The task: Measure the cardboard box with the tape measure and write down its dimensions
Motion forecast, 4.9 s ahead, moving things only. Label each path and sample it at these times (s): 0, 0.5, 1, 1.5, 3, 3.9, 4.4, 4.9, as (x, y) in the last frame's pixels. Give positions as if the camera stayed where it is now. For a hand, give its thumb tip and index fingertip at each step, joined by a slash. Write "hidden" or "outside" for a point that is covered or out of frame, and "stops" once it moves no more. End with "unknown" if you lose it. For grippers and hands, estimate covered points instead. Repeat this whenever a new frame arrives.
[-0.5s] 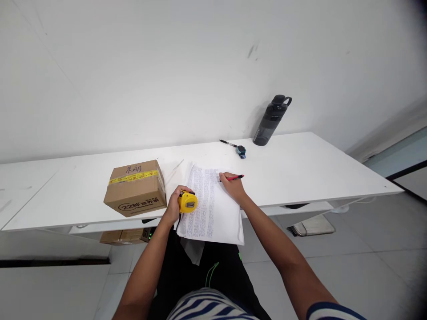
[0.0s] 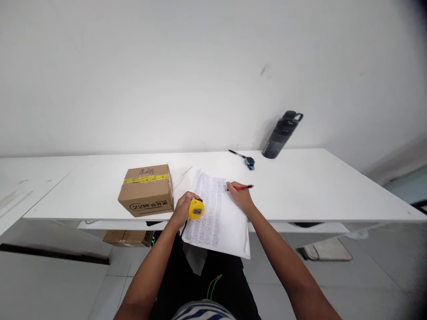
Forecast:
small cardboard box with yellow tape: (147, 190) (147, 190) (147, 190) (147, 190) (147, 190) (147, 190) (132, 198) (142, 207)
yellow tape measure: (195, 209) (188, 221) (145, 218) (178, 171) (136, 214) (154, 178) (155, 173) (109, 185)
red and black pen: (240, 188) (208, 183) stops
left hand: (190, 193)/(197, 199) (177, 209)/(192, 208) (125, 215)/(134, 211) (111, 185)/(110, 194) (149, 159)/(146, 165) (139, 170)/(148, 173) (112, 212)/(105, 187) (116, 200)/(106, 189)
right hand: (229, 183)/(229, 191) (201, 217)/(194, 192) (152, 221)/(133, 210) (178, 180)/(173, 162) (114, 232)/(122, 210) (158, 186)/(155, 167) (147, 176)/(158, 161) (107, 191)/(102, 177)

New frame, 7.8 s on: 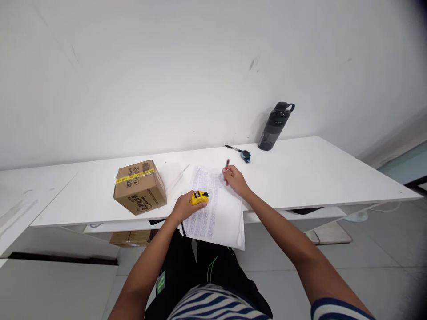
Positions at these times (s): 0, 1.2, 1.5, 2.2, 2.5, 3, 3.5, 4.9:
yellow tape measure: (199, 197) (199, 197) (199, 197) (199, 196) (199, 197) (199, 197) (190, 197) (163, 169)
red and black pen: (226, 169) (232, 183) (233, 183) (234, 183) (234, 182) (235, 183) (204, 184) (204, 184)
left hand: (206, 204)/(198, 202) (206, 202)/(199, 200) (206, 202)/(199, 200) (206, 201)/(198, 201) (206, 201)/(198, 201) (206, 202)/(198, 201) (195, 200)/(194, 194) (122, 184)/(128, 191)
right hand: (223, 170)/(222, 173) (219, 180)/(223, 188) (219, 180)/(223, 188) (221, 179)/(223, 188) (221, 180)/(223, 188) (222, 180)/(223, 188) (217, 181)/(216, 167) (164, 176)/(160, 159)

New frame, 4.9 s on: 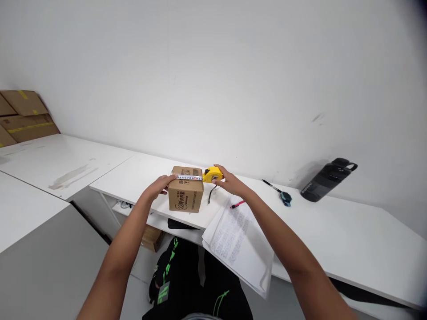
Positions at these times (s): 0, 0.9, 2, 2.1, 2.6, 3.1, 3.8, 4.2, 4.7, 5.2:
small cardboard box with yellow tape: (185, 189) (185, 189) (176, 190) (176, 193) (177, 206) (179, 208) (178, 201) stops
yellow tape measure: (213, 174) (181, 190) (196, 174) (190, 173) (165, 184) (168, 187) (208, 188) stops
left hand: (177, 174)/(175, 182) (194, 164)/(187, 165) (175, 159)/(171, 169) (170, 162)/(167, 172) (150, 182)/(160, 181) (167, 198)/(161, 183) stops
right hand: (213, 180)/(212, 165) (171, 196)/(177, 181) (199, 174)/(200, 164) (193, 176)/(194, 163) (163, 190)/(161, 176) (169, 193)/(161, 181) (210, 193)/(202, 184) stops

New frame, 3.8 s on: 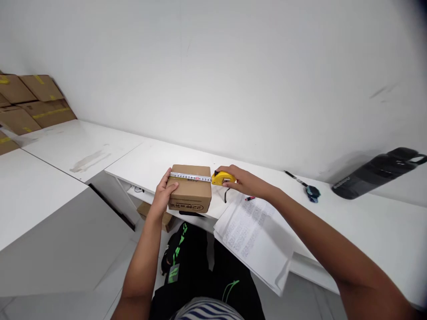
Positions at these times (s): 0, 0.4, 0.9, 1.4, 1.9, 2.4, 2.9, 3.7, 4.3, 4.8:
small cardboard box with yellow tape: (189, 188) (193, 190) (192, 191) (192, 189) (190, 186) (190, 163) stops
yellow tape measure: (223, 178) (224, 180) (224, 181) (224, 179) (224, 180) (268, 242) (271, 227) (247, 201) stops
red and black pen: (250, 198) (250, 198) (250, 198) (250, 198) (250, 198) (250, 198) (250, 198) (287, 200) (289, 196) (295, 195)
left hand: (178, 182)/(171, 168) (179, 184)/(172, 170) (178, 185)/(172, 171) (179, 183)/(173, 171) (178, 181)/(173, 170) (223, 186)/(214, 170) (277, 230)/(270, 224) (252, 202)/(246, 197) (252, 206)/(246, 197) (253, 208)/(245, 199)
right hand: (225, 184)/(216, 173) (225, 185)/(217, 174) (225, 186)/(218, 175) (224, 184)/(217, 173) (222, 188)/(225, 173) (272, 241)/(261, 229) (284, 202)/(271, 201) (272, 187)/(266, 192) (265, 191)/(264, 199) (266, 190)/(265, 199)

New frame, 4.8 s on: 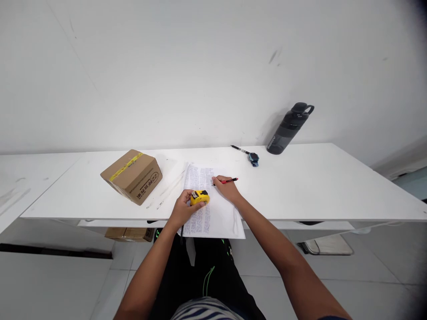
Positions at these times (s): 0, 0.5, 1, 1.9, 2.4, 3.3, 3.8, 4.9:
yellow tape measure: (199, 197) (199, 196) (199, 196) (195, 197) (196, 197) (201, 198) (190, 199) (179, 231)
red and black pen: (226, 180) (228, 179) (228, 179) (190, 200) stops
left hand: (203, 203)/(197, 195) (201, 200)/(198, 192) (201, 200)/(197, 192) (198, 203)/(195, 192) (195, 202)/(196, 192) (197, 203)/(200, 193) (197, 203)/(193, 192) (167, 242)/(174, 209)
right hand: (213, 178)/(215, 187) (215, 177)/(216, 186) (215, 177)/(218, 186) (213, 183)/(208, 176) (200, 198)/(205, 201) (265, 188)/(263, 180) (237, 202)/(242, 191) (170, 251)/(177, 222)

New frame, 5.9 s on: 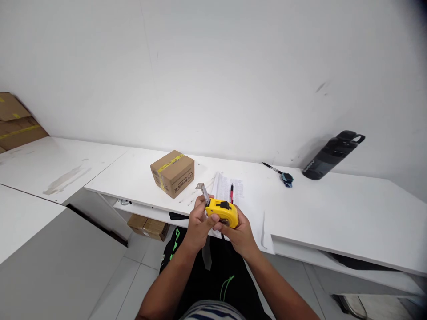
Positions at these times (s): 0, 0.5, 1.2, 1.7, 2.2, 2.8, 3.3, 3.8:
small cardboard box with yellow tape: (173, 173) (173, 173) (173, 173) (173, 173) (173, 173) (173, 173) (173, 190) (172, 187)
yellow tape measure: (222, 212) (223, 212) (205, 186) (190, 173) (186, 173) (188, 170) (191, 174) (167, 207)
left hand: (216, 215)/(218, 204) (218, 213)/(219, 202) (194, 177)/(189, 185) (166, 153)/(162, 159) (162, 150)/(160, 159) (164, 156)/(160, 162) (160, 170)/(154, 179) (174, 149)/(171, 150)
right hand: (215, 225)/(220, 210) (215, 224)/(220, 207) (197, 193)/(206, 173) (186, 178)/(188, 166) (182, 178)/(184, 166) (183, 175)/(189, 166) (191, 182)/(189, 171) (160, 216)/(164, 194)

